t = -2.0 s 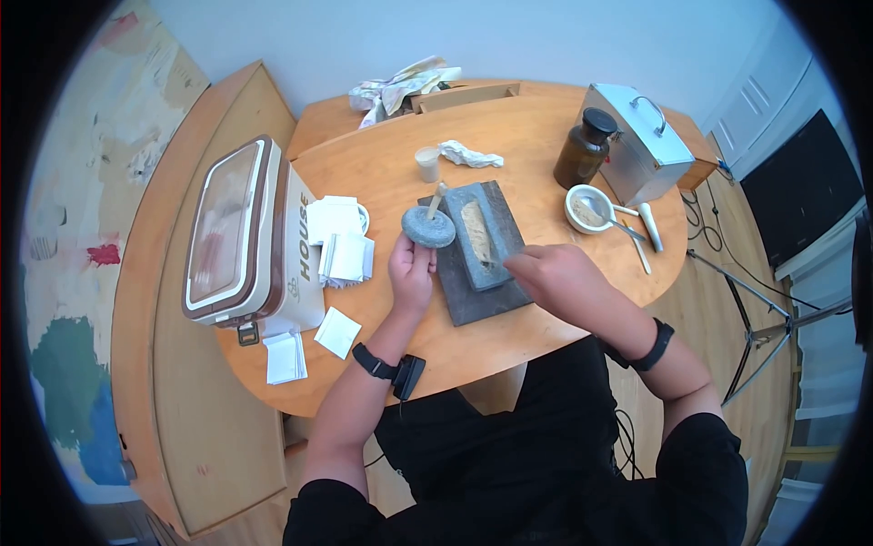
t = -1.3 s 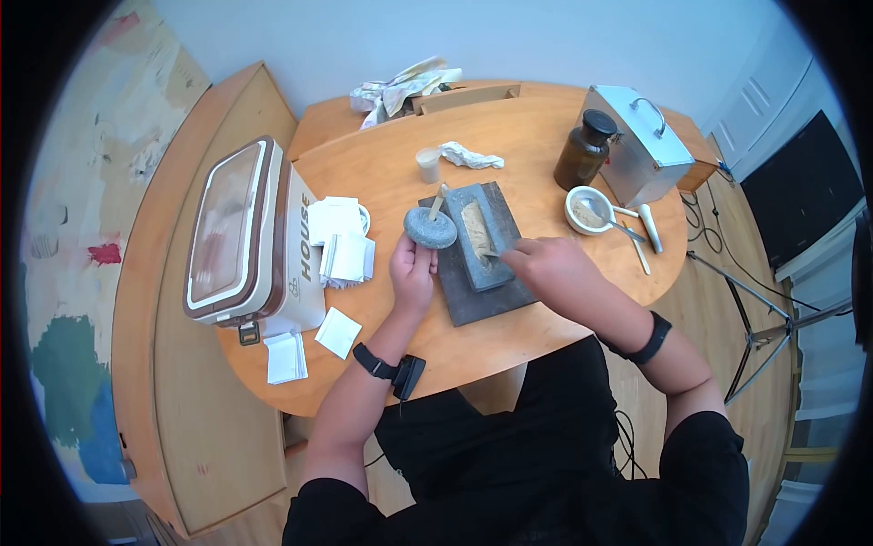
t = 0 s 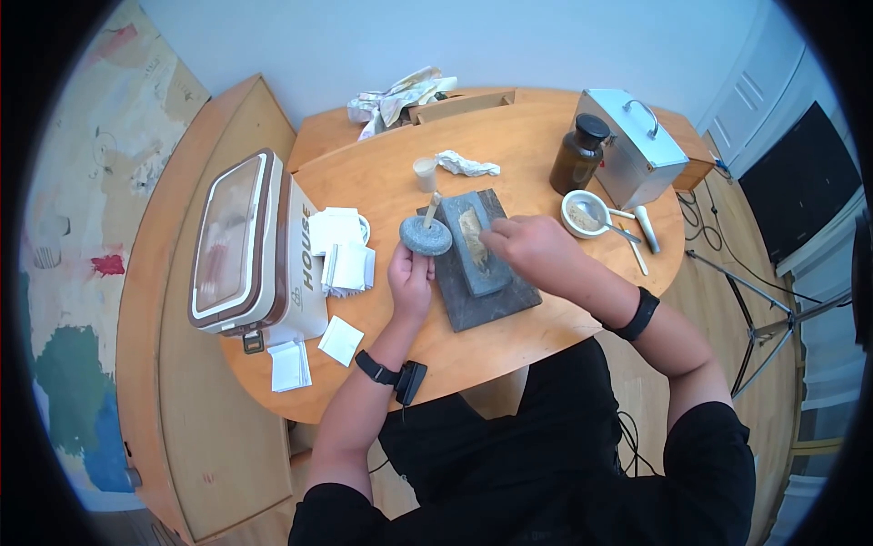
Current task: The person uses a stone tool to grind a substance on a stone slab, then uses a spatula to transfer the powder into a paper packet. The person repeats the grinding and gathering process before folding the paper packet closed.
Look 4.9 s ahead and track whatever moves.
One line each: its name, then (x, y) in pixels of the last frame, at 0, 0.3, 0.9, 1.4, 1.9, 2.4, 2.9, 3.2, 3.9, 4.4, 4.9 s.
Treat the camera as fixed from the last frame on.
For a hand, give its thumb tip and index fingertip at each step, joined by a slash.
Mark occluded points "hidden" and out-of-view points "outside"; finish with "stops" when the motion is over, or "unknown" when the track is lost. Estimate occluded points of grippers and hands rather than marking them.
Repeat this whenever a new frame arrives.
thin metal spatula: (479, 236) (485, 244) (475, 214) (470, 222) (469, 216) (468, 213) (474, 222) (474, 218) (470, 217) (476, 229) (473, 222)
right hand: (505, 251)/(498, 242) (517, 263)/(508, 252) (502, 228)/(496, 222) (495, 226)/(494, 223) (493, 221)/(493, 219) (492, 221)/(492, 219) (505, 236)/(500, 230) (503, 234)/(495, 224) (497, 231)/(490, 222) (491, 238)/(488, 232) (500, 237)/(501, 234)

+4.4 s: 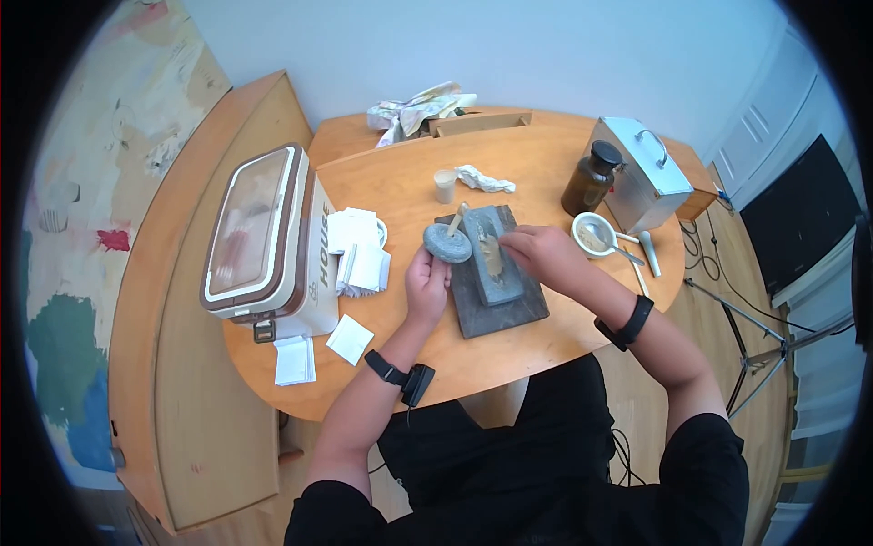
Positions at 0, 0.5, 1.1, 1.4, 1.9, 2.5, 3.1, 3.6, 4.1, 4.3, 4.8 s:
stone grinding wheel with wooden axle: (447, 243) (449, 242) (450, 243) (450, 243) (450, 243) (449, 242) (448, 242) (435, 243) (496, 308) (549, 335) (601, 331)
thin metal spatula: (495, 240) (493, 233) (493, 235) (492, 235) (485, 237) (506, 276) (527, 276) (573, 281) (581, 280) stops
right hand: (508, 251)/(505, 244) (517, 250)/(518, 247) (517, 251)/(515, 247) (517, 251)/(517, 247) (507, 249)/(509, 247) (522, 288)/(520, 281) (542, 286)/(538, 278) (587, 286)/(590, 285) (601, 287)/(601, 281) (598, 323)/(584, 301) (614, 313)/(610, 331)

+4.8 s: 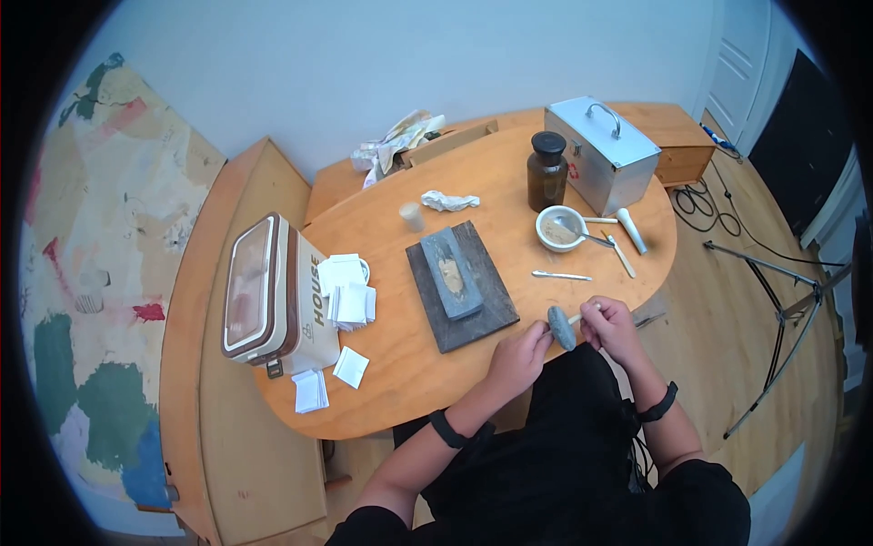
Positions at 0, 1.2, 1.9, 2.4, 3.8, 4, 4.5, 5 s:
stone grinding wheel with wooden axle: (562, 328) (518, 304) (518, 304) (509, 305) stops
white paper packet: (310, 390) (310, 390) (309, 388) (346, 386) (493, 391) (495, 390) (496, 386) (497, 417)
left hand: (550, 337)/(547, 334) (343, 376)/(337, 371) (316, 388)/(297, 384) (362, 388)/(337, 367) (493, 412)/(489, 371) (495, 411)/(493, 369) (493, 400)/(488, 363) (489, 431)/(496, 386)
right hand: (582, 304)/(583, 324) (554, 288)/(555, 295) (560, 290)/(562, 270) (594, 281)/(596, 270) (504, 388)/(493, 378) (500, 391)/(489, 378) (494, 379)/(491, 367) (508, 405)/(492, 405)

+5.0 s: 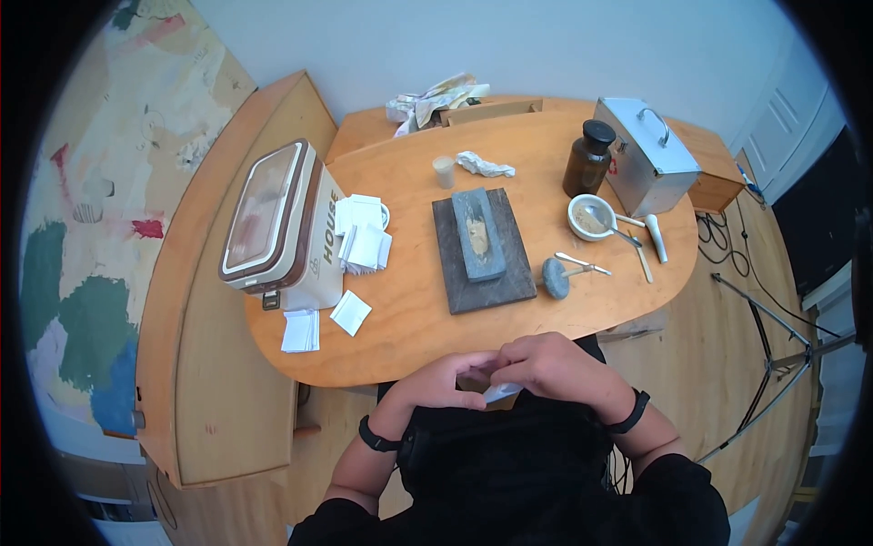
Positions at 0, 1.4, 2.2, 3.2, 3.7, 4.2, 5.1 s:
thin metal spatula: (582, 263) (617, 250) (505, 275) (488, 257) (492, 254) (501, 258) (486, 242)
white paper packet: (502, 390) (468, 343) (467, 346) (460, 343) (433, 302) (437, 253) (459, 225)
left hand: (491, 403)/(504, 358) (471, 371)/(475, 329) (472, 372)/(474, 330) (469, 369)/(467, 326) (447, 328)/(426, 281) (449, 271)/(425, 227) (466, 245)/(446, 198)
right hand: (515, 379)/(500, 376) (639, 267)/(634, 270) (515, 291)/(517, 278) (492, 281)/(493, 270) (500, 272)/(499, 263) (511, 278)/(507, 268) (499, 261)/(493, 245)

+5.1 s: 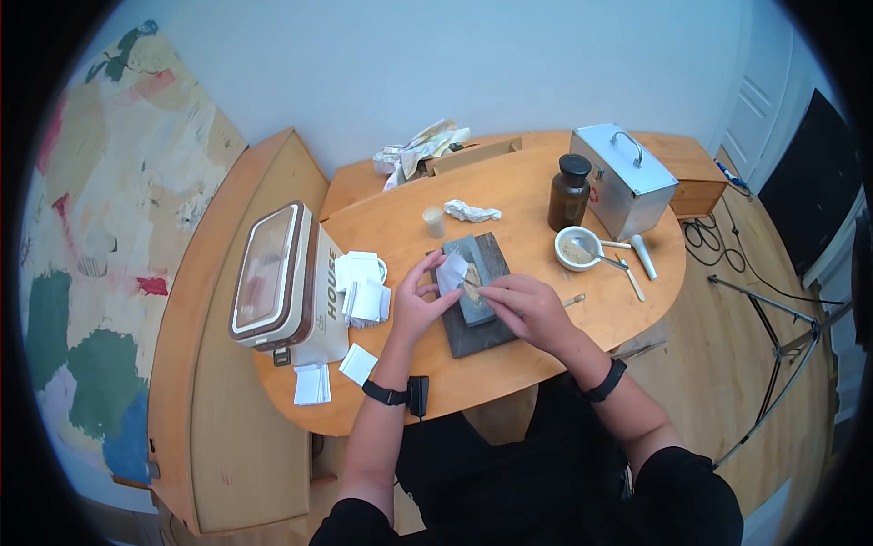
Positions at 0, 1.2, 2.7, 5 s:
thin metal spatula: (477, 288) (482, 308) (469, 295) (477, 302)
right hand: (492, 304)/(484, 291) (493, 328)/(493, 318) (482, 313)/(477, 301) (490, 311)/(486, 303)

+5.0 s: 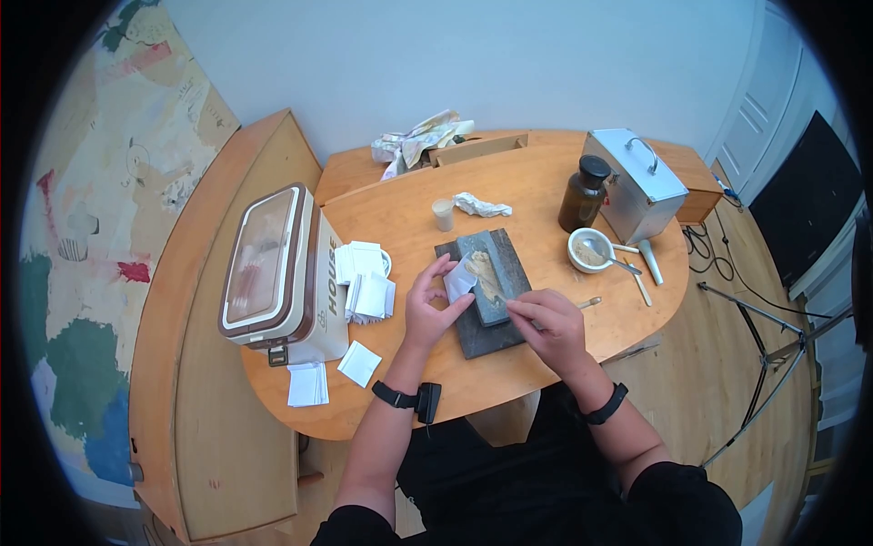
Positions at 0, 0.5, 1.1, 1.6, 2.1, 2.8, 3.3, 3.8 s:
thin metal spatula: (502, 302) (493, 298) (517, 313) (504, 293) (506, 286) (491, 294) (505, 299) (509, 309)
right hand: (514, 312)/(513, 303) (506, 318)/(503, 307) (532, 327)/(533, 319) (517, 310)/(514, 301) (519, 305)/(515, 294) (508, 313)/(502, 302) (515, 317)/(513, 305) (521, 324)/(521, 315)

